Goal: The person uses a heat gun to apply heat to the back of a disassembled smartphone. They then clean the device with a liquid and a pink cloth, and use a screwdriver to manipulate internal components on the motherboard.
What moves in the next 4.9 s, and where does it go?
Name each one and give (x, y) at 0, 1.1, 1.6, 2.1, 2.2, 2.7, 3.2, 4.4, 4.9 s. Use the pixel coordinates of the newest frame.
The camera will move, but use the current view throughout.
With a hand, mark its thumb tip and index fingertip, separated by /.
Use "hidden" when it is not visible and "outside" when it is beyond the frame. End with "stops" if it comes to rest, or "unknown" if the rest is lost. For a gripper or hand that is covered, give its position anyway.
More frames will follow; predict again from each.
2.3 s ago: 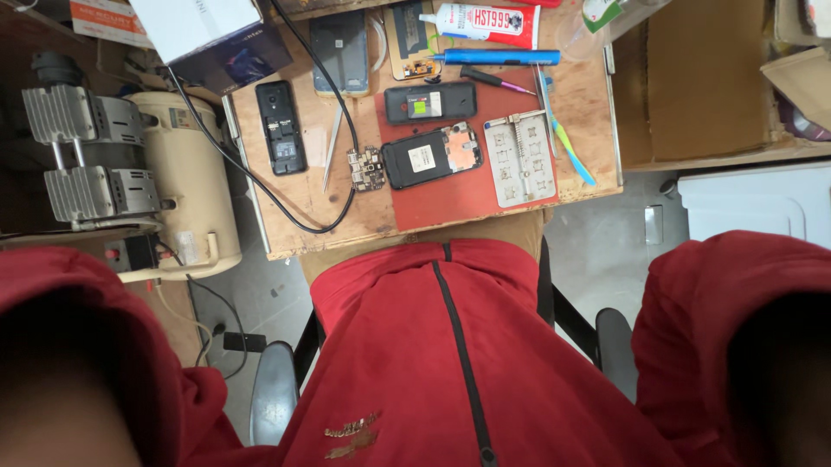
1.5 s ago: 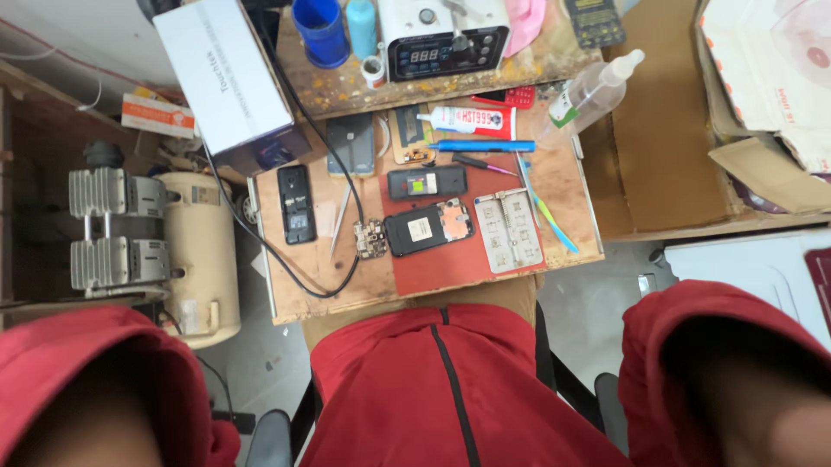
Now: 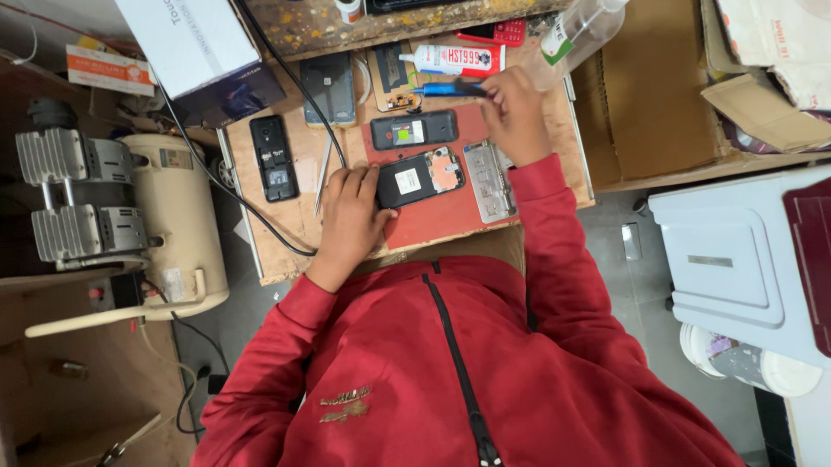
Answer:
disassembled black smartphone with white label: (418, 179) (413, 174) (401, 173) (400, 157) (401, 160) (388, 151) (379, 144) (417, 189) (418, 194)
clear spray bottle with green label: (571, 39) (558, 38) (477, 202) (468, 219) (468, 222) (472, 217) (478, 218) (574, 71) (562, 79)
black and purple screwdriver: (478, 91) (467, 116) stops
left hand: (391, 215)/(375, 167) (386, 211)/(379, 167) (386, 206)/(364, 160) (379, 202)/(357, 147) (380, 203)/(357, 146) (370, 197)/(342, 141) (363, 192)/(330, 138) (393, 216)/(373, 175) (397, 219)/(375, 179)
right hand: (486, 101)/(488, 87) (551, 18)/outside (457, 187)/(474, 117) (448, 204)/(462, 144) (447, 202)/(465, 144) (456, 202)/(481, 139) (463, 207)/(484, 147) (571, 80)/(667, 40) (621, 84)/(700, 84)

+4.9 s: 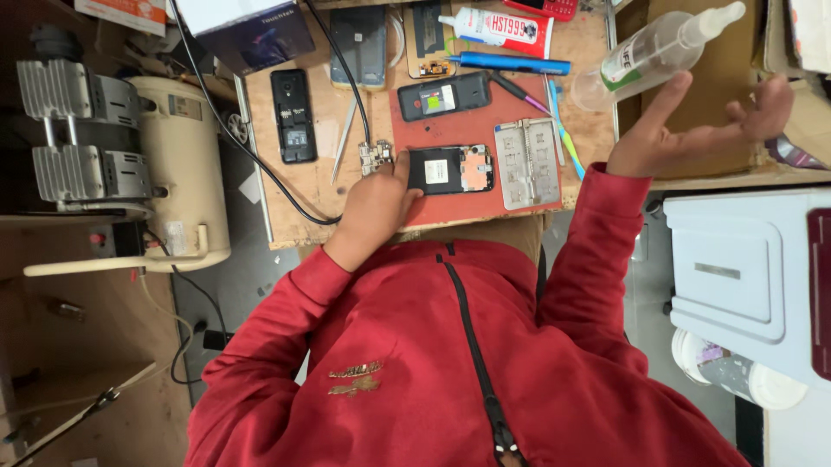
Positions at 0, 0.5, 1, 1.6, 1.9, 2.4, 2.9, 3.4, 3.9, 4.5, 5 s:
pink cloth: hidden hidden hidden (524, 96) (478, 160) (474, 152) (478, 150) (479, 164) (481, 165) (488, 181) (549, 166)
right hand: (686, 74)/(777, 84) (577, 14)/(580, 15) unknown

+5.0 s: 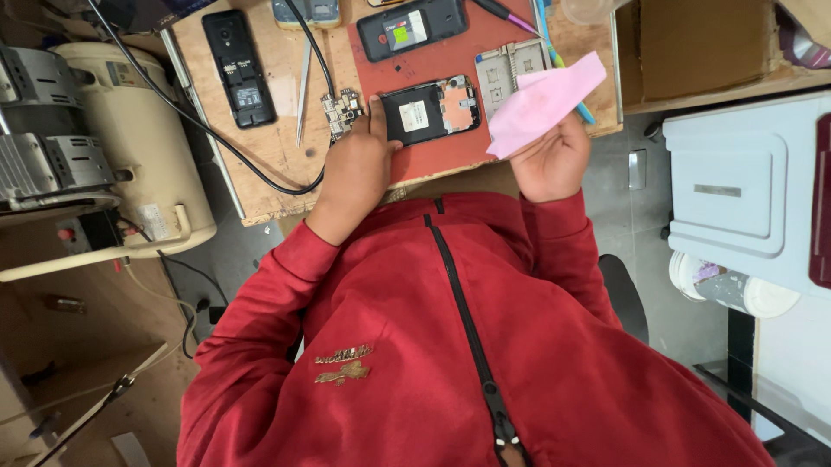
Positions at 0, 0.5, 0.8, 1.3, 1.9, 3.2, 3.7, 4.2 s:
pink cloth: (545, 104) (486, 87) (457, 106) (459, 97) (469, 111) outside stops
small phone motherboard: (343, 112) (343, 112) (343, 112) (343, 112) (343, 112) (343, 112) (335, 109) (421, 164)
left hand: (398, 147)/(372, 97) (398, 145)/(372, 96) (399, 142)/(373, 92) (395, 142)/(370, 92) (399, 139)/(375, 91) (387, 166)/(385, 133) (334, 141)/(328, 84) (402, 161)/(392, 71)
right hand: (562, 108)/(541, 85) (496, 119)/(496, 90) (449, 149)/(456, 111) (446, 132)/(458, 90) (454, 136)/(451, 108) (469, 60)/(474, 40) (540, 46)/(545, 31) (440, 151)/(433, 147)

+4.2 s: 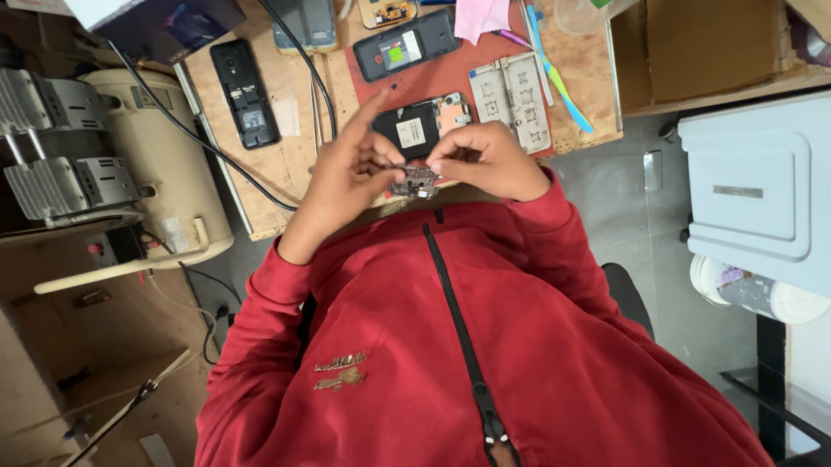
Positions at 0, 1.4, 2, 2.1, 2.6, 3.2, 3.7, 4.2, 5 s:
small phone motherboard: (414, 180) (436, 158) (457, 124) (455, 121) (455, 117) stops
left hand: (398, 177)/(385, 92) (424, 162)/(427, 123) (435, 172)/(441, 142) (437, 178)/(448, 143) (441, 177)/(450, 139) (448, 185)/(449, 135) (451, 184)/(453, 134) (450, 179)/(452, 134) (452, 178)/(451, 127)
right hand: (435, 166)/(429, 162) (454, 172)/(449, 169) (465, 152)/(463, 148) (463, 150)/(468, 146) (462, 150)/(464, 134) (469, 148)/(463, 132) (470, 144)/(465, 128) (467, 146)/(460, 125) (465, 134)/(469, 95)

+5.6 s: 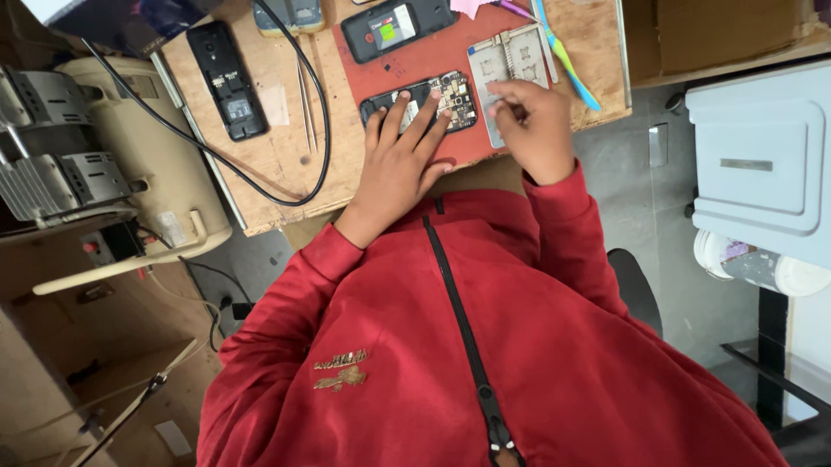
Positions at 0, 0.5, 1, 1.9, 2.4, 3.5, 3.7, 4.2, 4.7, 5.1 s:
left hand: (450, 167)/(446, 114) (452, 166)/(444, 114) (452, 164)/(440, 113) (448, 166)/(439, 111) (448, 167)/(437, 113) (447, 171)/(439, 113) (438, 168)/(434, 113) (434, 166)/(431, 115) (436, 163)/(433, 120) (434, 161)/(431, 127)
right hand: (501, 109)/(490, 88) (560, 71)/(557, 67) (501, 93)/(500, 84) (506, 85)/(510, 78) (491, 97)/(493, 93) (461, 126)/(448, 99) (458, 131)/(441, 95) (453, 134)/(427, 93) (505, 107)/(496, 82) (547, 19)/(550, 6)

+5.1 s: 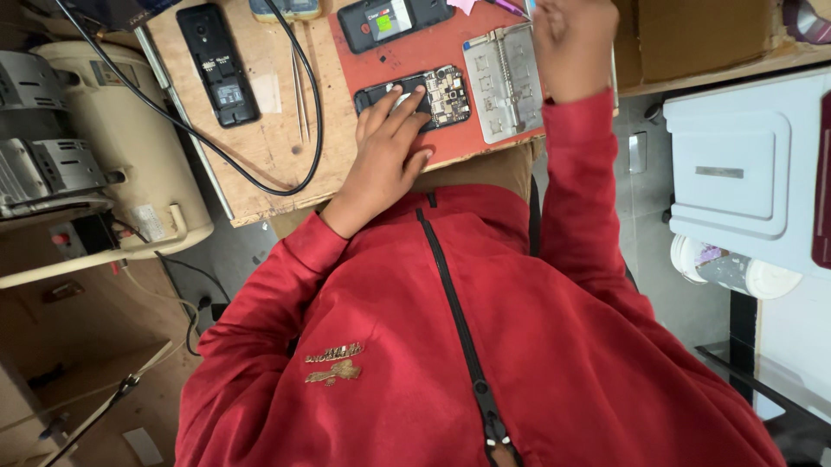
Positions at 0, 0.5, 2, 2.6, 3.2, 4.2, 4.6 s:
pink cloth: (464, 5) (503, 7) (498, 20) stops
black and purple screwdriver: (509, 6) (524, 5) (456, 143) (445, 146) (448, 149) (469, 146) (470, 140)
left hand: (427, 154)/(426, 120) (424, 151)/(424, 120) (385, 91)/(395, 88) (382, 92)/(393, 90) (383, 96)/(392, 88) (385, 98)/(395, 78) (359, 84)/(426, 56)
right hand: (539, 18)/(543, 6) (534, 26)/(543, 18) (435, 136)/(489, 143) (427, 139)/(475, 154) (429, 140)/(477, 154) (449, 141)/(495, 152) (449, 130)/(495, 143)

